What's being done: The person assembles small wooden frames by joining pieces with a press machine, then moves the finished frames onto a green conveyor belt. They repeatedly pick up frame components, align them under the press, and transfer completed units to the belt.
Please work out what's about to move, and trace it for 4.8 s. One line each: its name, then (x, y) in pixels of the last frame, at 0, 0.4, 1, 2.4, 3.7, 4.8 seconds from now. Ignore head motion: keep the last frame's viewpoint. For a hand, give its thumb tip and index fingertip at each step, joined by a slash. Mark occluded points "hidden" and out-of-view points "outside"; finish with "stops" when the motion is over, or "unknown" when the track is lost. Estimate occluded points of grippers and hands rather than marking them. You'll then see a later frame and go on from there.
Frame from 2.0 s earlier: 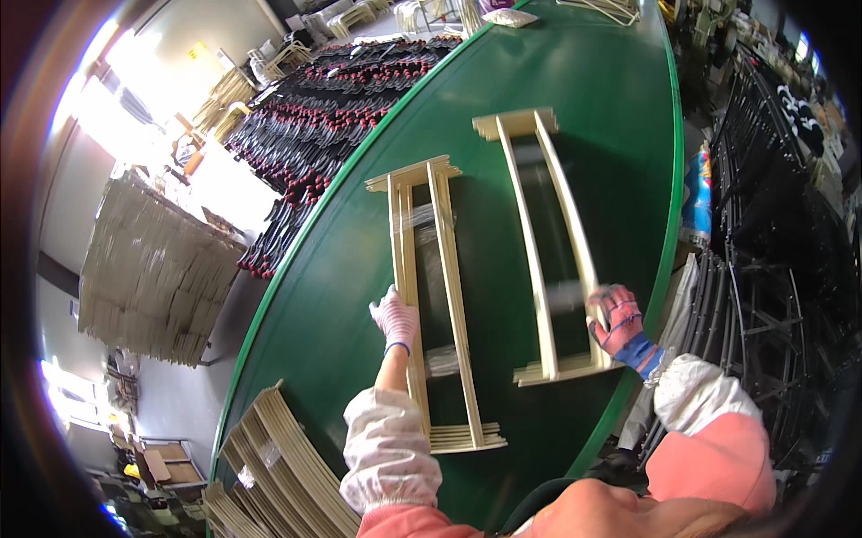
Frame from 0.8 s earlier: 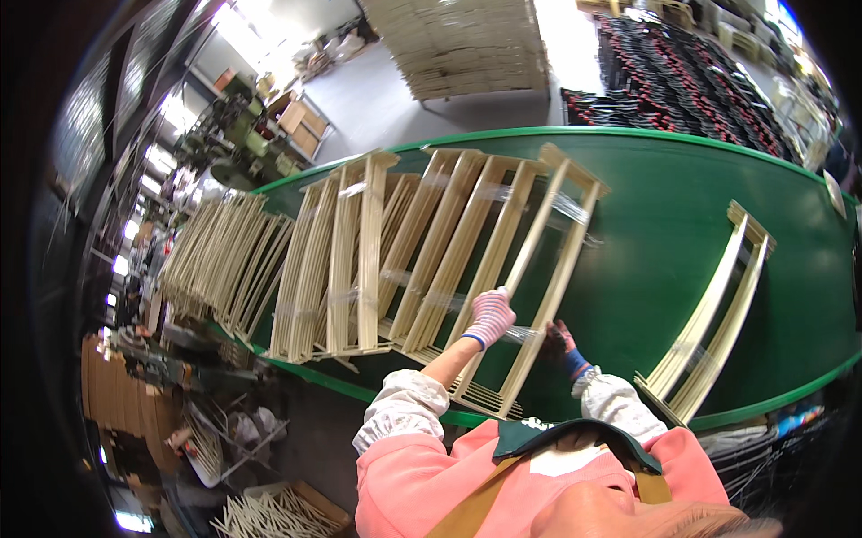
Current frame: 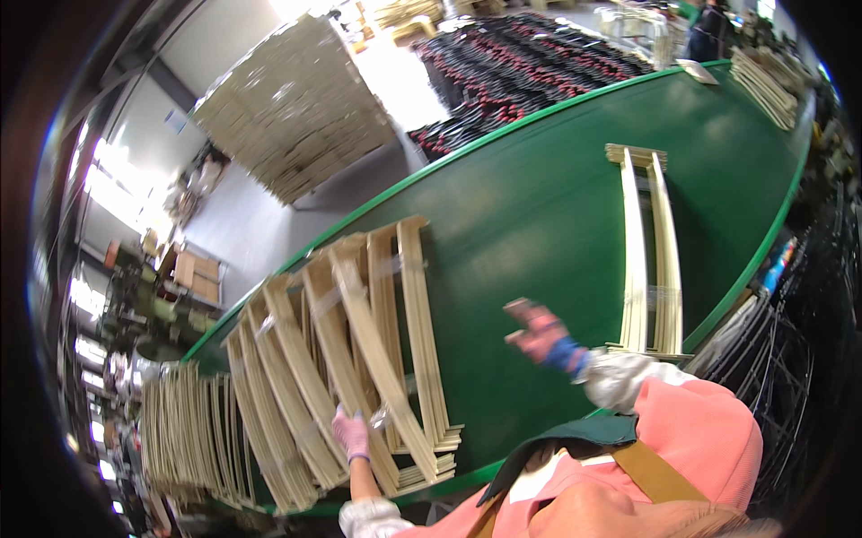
taped bundle of cream frames: (366, 360) (314, 463) stops
taped bundle of cream frames: (649, 252) (647, 255) (576, 314) (379, 404) stops
left hand: (359, 411)/(344, 402) (554, 330)/(533, 308) (521, 375)/(523, 359) (286, 531)/outside (438, 477)/(441, 485) (427, 477)/(434, 486)
right hand: (516, 341)/(514, 312) (662, 294)/(670, 297) (579, 345)/(584, 345) (540, 438)/(512, 426) (554, 431)/(529, 422) (554, 428)/(536, 428)

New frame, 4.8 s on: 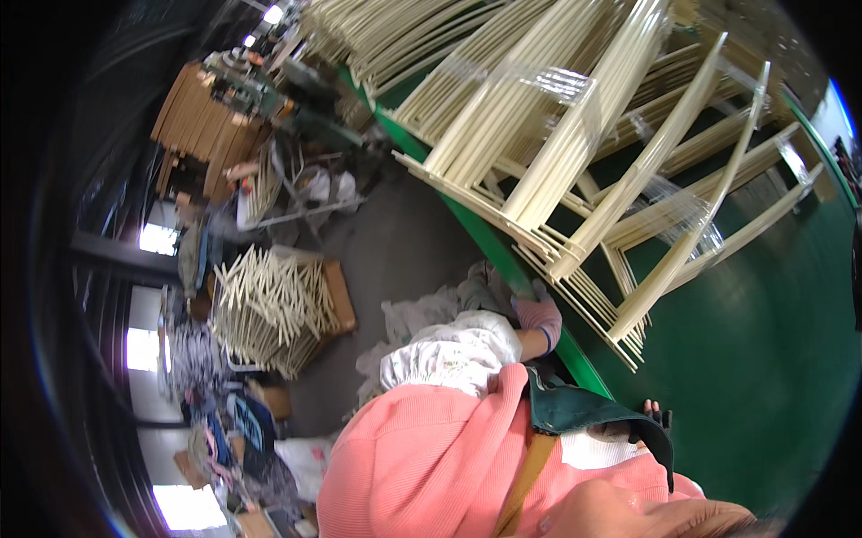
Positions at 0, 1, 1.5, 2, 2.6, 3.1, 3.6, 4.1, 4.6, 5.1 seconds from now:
black and yellow utility knife: hidden (433, 103) (433, 103) (433, 103) (433, 103) (433, 103) (433, 103) (433, 103) (477, 108) (459, 63)
left hand: (536, 285)/(523, 295) (412, 179)/(418, 146) (420, 167)/(440, 161) (407, 162)/(428, 159) (413, 164)/(428, 160) (402, 163)/(414, 154) (390, 119)/(398, 109) (389, 121)/(398, 114) (381, 103)/(387, 86) (407, 80)/(417, 63)
right hand: (627, 430)/(628, 410) (512, 299)/(529, 268) (509, 300)/(527, 276) (511, 293)/(525, 269) (514, 302)/(527, 272) (525, 322)/(554, 325) (422, 137)/(434, 129) (422, 135)/(434, 123) (472, 129)/(491, 124) (454, 74)/(466, 77)

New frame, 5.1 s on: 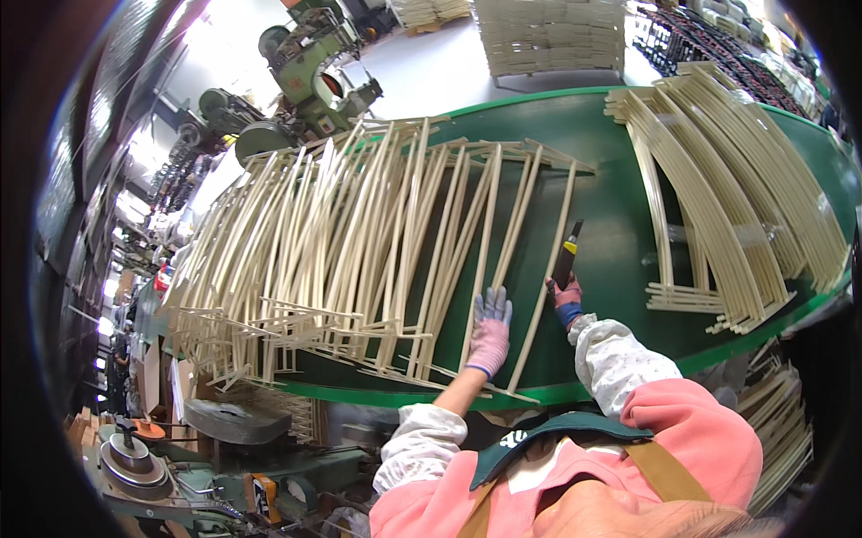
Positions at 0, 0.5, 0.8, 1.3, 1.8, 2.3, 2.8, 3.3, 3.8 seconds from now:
plastic-wrapped stack of cream frames: (707, 208) (707, 208) (707, 208) (707, 208) (688, 222) (660, 232) (611, 258) (608, 243) (617, 237)
black and yellow utility knife: (567, 256) (512, 203) (633, 237) (765, 240) (745, 229) (708, 235) (656, 270) (630, 137) (629, 115)
loose cream two-rail frame: (528, 269) (499, 237) (515, 227) (531, 225) stops
left hand: (502, 329)/(506, 294) (485, 302)/(470, 276) (489, 291)/(483, 270) (595, 257)/(587, 246) (656, 229)/(652, 224) (616, 241)/(609, 239) (571, 242)/(575, 242) (603, 269)/(583, 233) (602, 244)/(591, 208)
right hand: (546, 278)/(557, 271) (504, 224)/(516, 215) (625, 273)/(646, 232) (757, 256)/(766, 257) (741, 259)/(749, 237) (701, 267)/(713, 248) (645, 301)/(659, 277) (639, 152)/(646, 145) (633, 142)/(643, 138)

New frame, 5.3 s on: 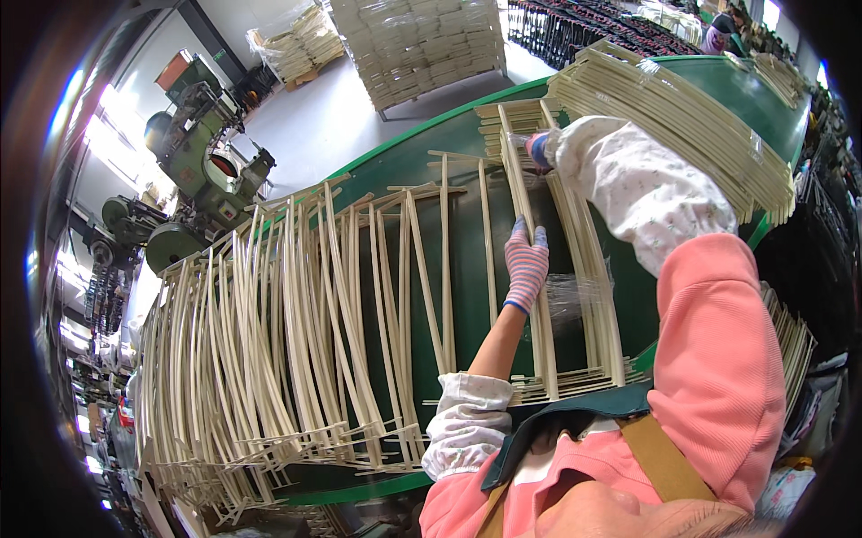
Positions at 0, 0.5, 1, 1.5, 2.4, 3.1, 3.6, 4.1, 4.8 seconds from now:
plastic-wrapped stack of cream frames: (559, 249) (559, 246) (549, 253) (550, 244) (554, 245) (549, 247) (543, 251) (536, 248) (536, 248)
black and yellow utility knife: hidden hidden (586, 264) (593, 283) (583, 288) (619, 267) (645, 251) (603, 277) (610, 267)
left hand: (539, 227)/(521, 216) (539, 230)/(522, 218) (541, 223)/(524, 213) (541, 221)/(529, 211) (542, 220)/(527, 209) (540, 220)/(528, 210) (548, 225)/(528, 212) (483, 318)/(473, 308) (500, 333)/(484, 311)
right hand: (533, 165)/(533, 160) (530, 147)/(531, 145) (599, 267)/(588, 268) (623, 292)/(612, 286) (594, 302)/(595, 296) (580, 317)/(580, 305) (672, 275)/(663, 260) (616, 291)/(611, 275) (599, 258)/(599, 242)

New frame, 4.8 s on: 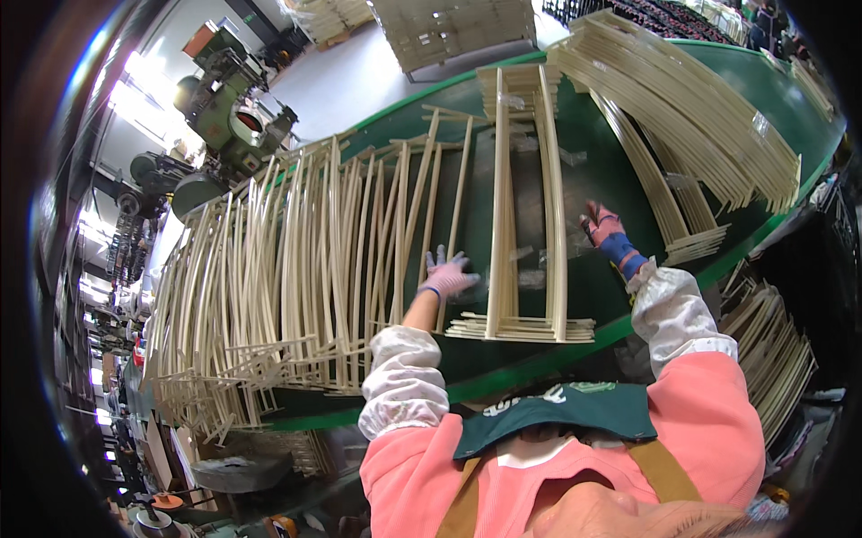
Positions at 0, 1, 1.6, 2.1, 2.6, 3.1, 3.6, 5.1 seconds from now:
black and yellow utility knife: (593, 231) (629, 290) (629, 290) (629, 290) (629, 290) (629, 290) hidden hidden
cream two-rail frame: hidden (558, 214) (563, 233) (565, 214) (607, 136) (426, 404) outside outside
cream two-rail frame: hidden (570, 199) (575, 224) (581, 206) (607, 98) (390, 321) outside (484, 535)
loose cream two-rail frame: (442, 215) (465, 247) hidden hidden hidden hidden hidden hidden
left hand: (476, 281)/(466, 260) (475, 322)/(450, 287) (491, 134)/(468, 107) (439, 88)/(438, 94) (546, 216)/(492, 159) (489, 446)/(402, 458) outside outside
right hand: (571, 216)/(574, 202) (604, 300)/(596, 286) (605, 362)/(592, 346) (624, 354)/(615, 340) (742, 225)/(743, 209) (752, 235)/(741, 207) outside/(391, 536) (378, 425)/(386, 428)

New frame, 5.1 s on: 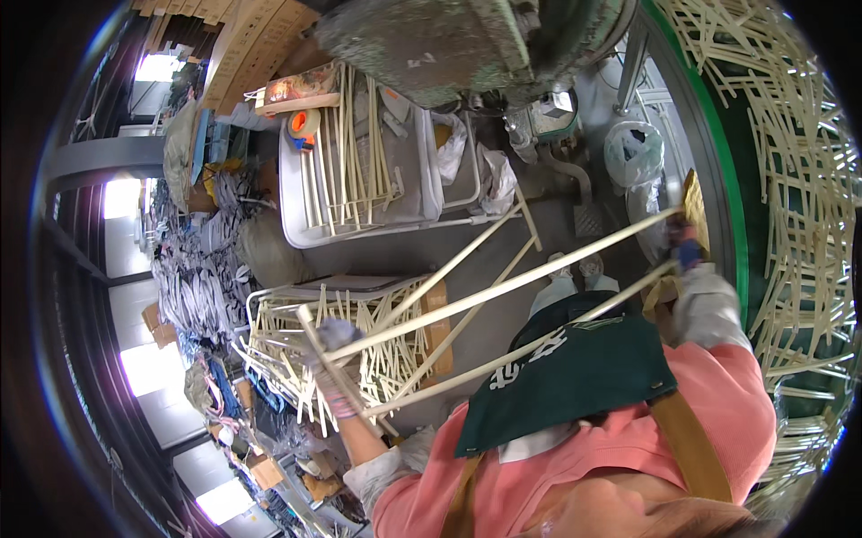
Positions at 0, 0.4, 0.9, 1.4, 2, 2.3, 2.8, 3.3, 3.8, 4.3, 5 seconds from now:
cream two-rail frame: (438, 303) (447, 281) (520, 233) (533, 212) (524, 214) (506, 255) (513, 252) (502, 208) (511, 198) (499, 197) (488, 172)
cream two-rail frame: (512, 312) (676, 263) (557, 180) (569, 180) (559, 185) (565, 174) (565, 174) (565, 174) (566, 177) (568, 185) (555, 160)
left hand: (314, 341)/(325, 350) (440, 233)/(456, 244) (488, 159)/(495, 166) (521, 126)/(518, 147) (523, 138)/(518, 156) (496, 181)/(507, 187) (505, 207)/(512, 202) (504, 154)/(512, 152) (518, 142)/(510, 119) (510, 165)/(486, 138) (476, 193)/(484, 206)

